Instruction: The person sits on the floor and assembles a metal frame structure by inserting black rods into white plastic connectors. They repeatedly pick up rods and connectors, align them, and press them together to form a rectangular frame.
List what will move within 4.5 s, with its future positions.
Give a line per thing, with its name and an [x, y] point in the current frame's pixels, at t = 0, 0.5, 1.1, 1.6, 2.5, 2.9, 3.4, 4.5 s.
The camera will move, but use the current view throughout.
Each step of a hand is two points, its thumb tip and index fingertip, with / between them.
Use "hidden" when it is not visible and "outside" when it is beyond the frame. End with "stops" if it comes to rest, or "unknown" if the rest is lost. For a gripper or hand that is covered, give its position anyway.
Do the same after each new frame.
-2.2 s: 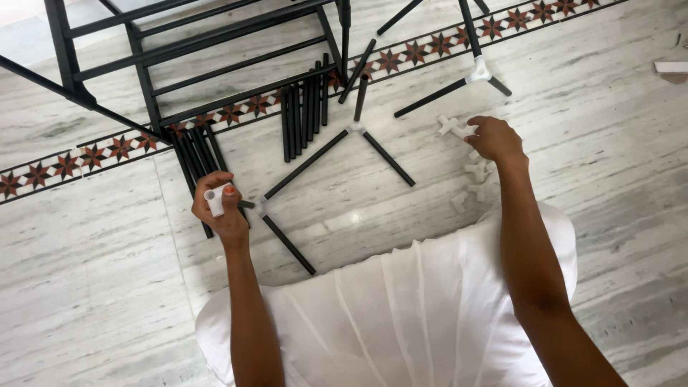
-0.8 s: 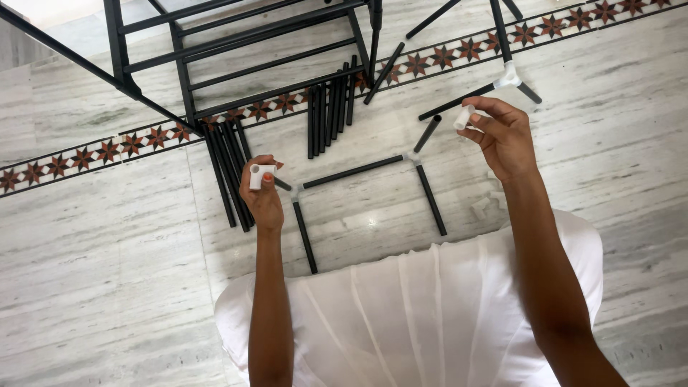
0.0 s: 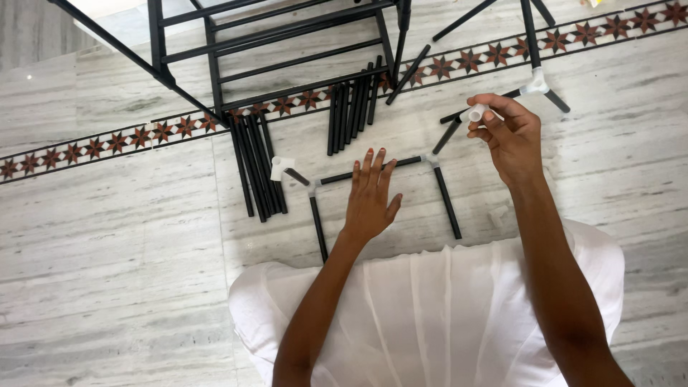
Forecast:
white plastic connector: [476, 113] [468, 114] [457, 116] [456, 121] [458, 120] hidden hidden [458, 105]
left hand: [400, 193]/[391, 161] [402, 197]/[382, 160] [397, 195]/[379, 159] [395, 196]/[376, 157] [449, 80]/[443, 68] [494, 84]/[472, 104] [471, 105]/[463, 113] [392, 163]/[387, 146]
right hand: [486, 110]/[477, 99] [478, 108]/[467, 98] [458, 119]/[454, 109] [454, 120]/[452, 108] [451, 125]/[498, 93] [447, 133]/[450, 137] [447, 135]/[448, 140] [429, 126]/[439, 110]

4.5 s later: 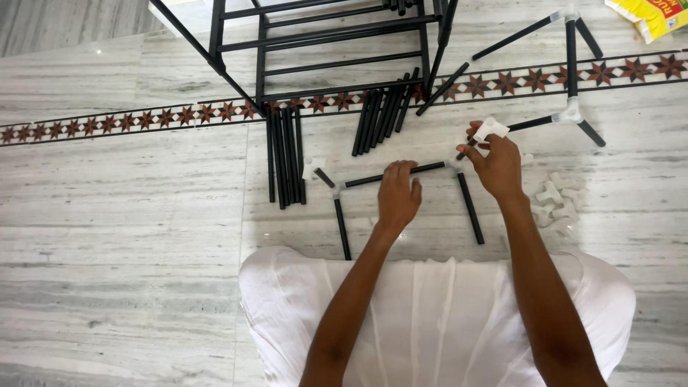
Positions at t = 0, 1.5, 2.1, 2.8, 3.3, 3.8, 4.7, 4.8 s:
U-shaped black rod frame: [394, 174] [384, 196] [385, 190] [393, 185] [392, 183] [397, 167] [407, 153] [404, 152]
white plastic connector: [313, 168] [310, 178] [307, 171] [307, 171] [307, 171] [318, 128] [334, 121] [330, 122]
white plastic connector: [490, 130] [494, 139] [489, 167] [487, 174] [482, 173] [493, 150] [514, 117] [509, 112]
left hand: [417, 178]/[415, 161] [312, 179]/[325, 174] [428, 226]/[418, 222] [462, 190]/[454, 183] [461, 185]/[453, 180] [466, 176]/[457, 162] [350, 204]/[347, 203] [351, 204]/[348, 204]
right hand: [459, 146]/[471, 132] [473, 144]/[480, 129] [472, 171]/[469, 161] [471, 180]/[470, 162] [464, 176]/[466, 162] [477, 154]/[485, 134] [472, 196]/[480, 177] [470, 195]/[477, 175]

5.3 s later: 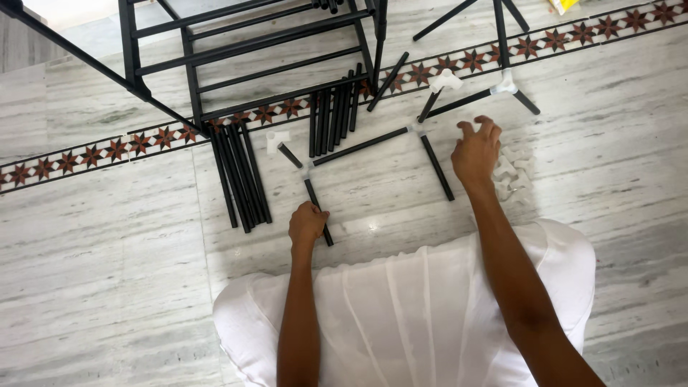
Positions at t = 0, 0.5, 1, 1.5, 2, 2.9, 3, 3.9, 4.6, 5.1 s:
long black rod: [257, 172] [257, 172] [257, 172] [268, 167] [270, 172] [319, 221] [312, 224] [302, 221] stops
left hand: [327, 213]/[318, 218] [327, 208]/[318, 213] [304, 193]/[298, 202] [286, 199]/[279, 207] [284, 190]/[289, 204] [340, 269]/[352, 292] [332, 271]/[348, 293] [316, 267]/[332, 289] stops
right hand: [459, 144]/[460, 126] [466, 161]/[463, 152] [466, 150]/[476, 140] [458, 149]/[468, 136] [455, 148]/[463, 136] [360, 235]/[357, 212] [354, 235]/[351, 215] [354, 230]/[349, 217] stops

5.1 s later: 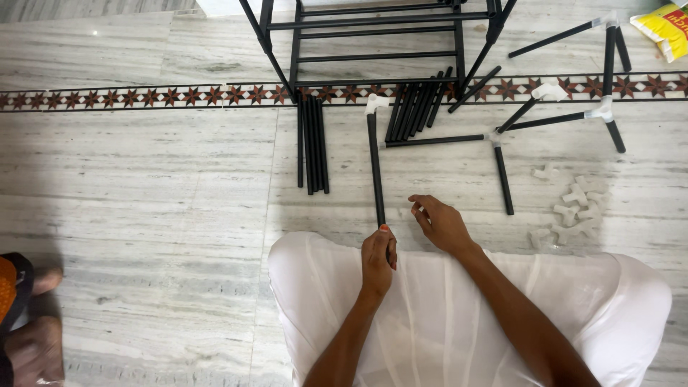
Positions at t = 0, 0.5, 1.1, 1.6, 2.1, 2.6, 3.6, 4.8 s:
U-shaped black rod frame: [434, 141] [434, 141] [434, 141] [434, 141] [434, 141] [445, 142] [443, 136] [444, 128]
white plastic connector: [376, 103] [376, 103] [376, 103] hidden hidden hidden hidden [392, 136]
white plastic connector: [548, 92] [548, 92] [548, 92] [548, 92] [548, 92] [548, 92] [550, 70] [538, 39]
long black rod: [377, 183] [374, 184] [378, 187] [378, 190] [376, 194] [384, 199] [401, 203] [450, 216]
left hand: [380, 227]/[388, 252] [373, 224]/[382, 248] [372, 225]/[378, 248] [372, 219]/[386, 237] [366, 220]/[379, 238] [376, 220]/[381, 238] [393, 211]/[407, 235] [403, 152]/[404, 163]
right hand: [415, 211]/[412, 200] [414, 214]/[412, 203] [414, 121]/[419, 103] [373, 107]/[370, 95] [375, 113]/[373, 114] [377, 111]/[371, 121] [377, 115]/[368, 125] [393, 153]/[398, 136]

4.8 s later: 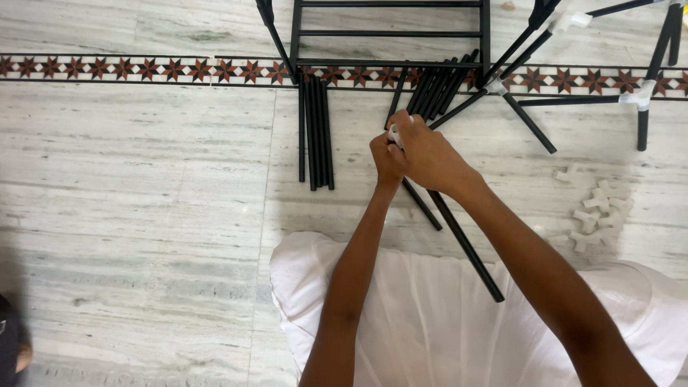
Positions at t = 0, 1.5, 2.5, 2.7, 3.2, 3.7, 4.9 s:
U-shaped black rod frame: [446, 116] [442, 120] [454, 126] [454, 125] [446, 126] [451, 139] [447, 154]
white plastic connector: [396, 134] [393, 106] [425, 75] [424, 75] [396, 122] [405, 135] [391, 151]
white plastic connector: [570, 19] [566, 43] hidden hidden [562, 24] [574, 46] [573, 83]
long black rod: [454, 226] [443, 189] [572, 131] [573, 133] [480, 207] [470, 218] [436, 247]
left hand: [398, 141]/[397, 152] [395, 129]/[386, 139] [423, 157]/[416, 151] [423, 156]/[416, 150] [398, 155]/[398, 151] [400, 135]/[414, 124] [388, 135]/[382, 161]
right hand: [393, 150]/[399, 129] [417, 166]/[411, 136] outside outside [511, 253]/[515, 231] [488, 254]/[484, 216] [450, 257]/[430, 234]

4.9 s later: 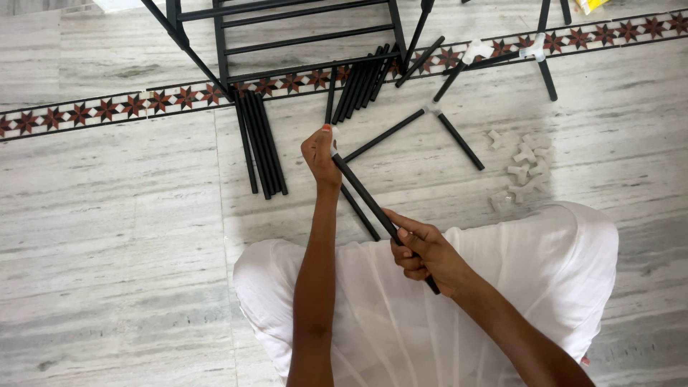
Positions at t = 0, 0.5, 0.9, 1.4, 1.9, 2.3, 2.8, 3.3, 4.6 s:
U-shaped black rod frame: [384, 135] [387, 134] [371, 146] [388, 174] [385, 158] [381, 158] [384, 157] [406, 140] [403, 150]
white plastic connector: [332, 143] [338, 147] [307, 140] [323, 154] [313, 149] [315, 153] [323, 158] hidden [306, 155]
white plastic connector: [477, 51] [479, 50] [467, 67] hidden hidden hidden hidden [496, 129] [482, 125]
long black rod: [387, 224] [398, 212] [423, 230] [445, 153] [415, 128] [414, 130] [414, 128] [415, 117] [401, 134]
left hand: [325, 128]/[326, 154] [333, 131]/[328, 157] [303, 124]/[302, 150] [329, 136]/[322, 162] [310, 129]/[323, 147] [314, 135]/[327, 154] [321, 149]/[329, 147] [379, 130]/[382, 116] [405, 137]/[405, 128]
right hand: [401, 230]/[382, 213] [416, 234]/[398, 197] [447, 244]/[429, 221] [463, 158]/[440, 149] [427, 134]/[411, 127] [417, 131]/[404, 126] [421, 126]/[400, 127] [488, 135]/[488, 111] [472, 133]/[475, 117]

